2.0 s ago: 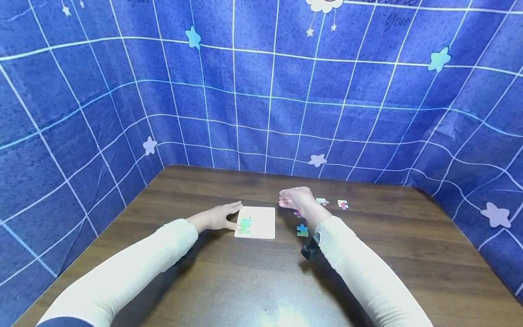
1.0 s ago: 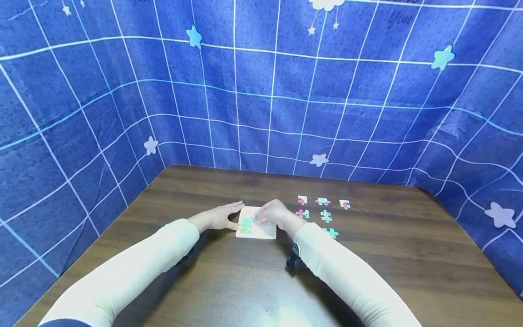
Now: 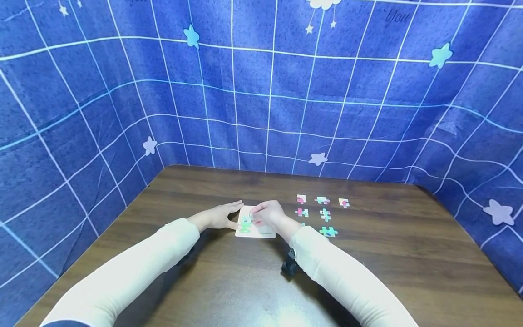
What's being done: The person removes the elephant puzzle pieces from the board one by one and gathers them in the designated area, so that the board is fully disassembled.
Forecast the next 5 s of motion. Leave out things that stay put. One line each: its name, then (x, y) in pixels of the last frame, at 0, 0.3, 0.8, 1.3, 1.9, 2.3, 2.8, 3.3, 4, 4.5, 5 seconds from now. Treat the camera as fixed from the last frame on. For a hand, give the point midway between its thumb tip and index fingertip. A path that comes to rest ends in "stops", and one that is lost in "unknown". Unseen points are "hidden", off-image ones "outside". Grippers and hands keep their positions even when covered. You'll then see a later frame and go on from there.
light green edge puzzle piece: (247, 218) (247, 216) (249, 207) (259, 205) (270, 200) (281, 199) (292, 201) (304, 200) (324, 201) (339, 204) (347, 214)
right hand: (245, 216) (248, 212) (251, 206) (258, 203) (270, 199) (280, 198) (292, 200) (306, 199) (326, 202) (338, 206) (347, 216)

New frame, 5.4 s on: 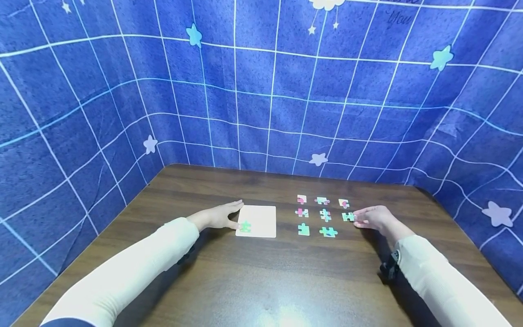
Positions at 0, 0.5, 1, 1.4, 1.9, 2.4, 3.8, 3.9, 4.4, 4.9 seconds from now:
right hand: (348, 219) (350, 219) (351, 218) (346, 213) (327, 204) (302, 201) (247, 217) (246, 219) (244, 225) (243, 225)

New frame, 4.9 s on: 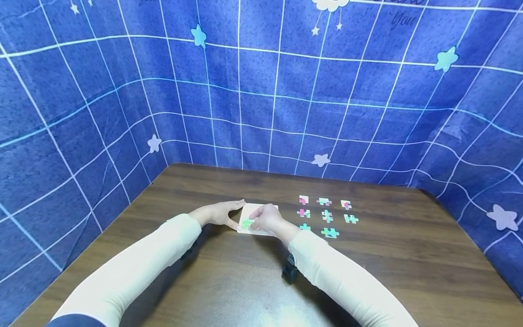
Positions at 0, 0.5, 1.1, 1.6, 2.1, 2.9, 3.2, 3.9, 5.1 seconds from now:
green corner puzzle piece: (247, 224) (246, 223) (247, 221) (257, 213) (270, 210) (305, 213) (313, 214) (333, 219) (355, 234)
right hand: (245, 224) (244, 223) (243, 217) (254, 208) (266, 205) (304, 210) (311, 210) (330, 218) (353, 232)

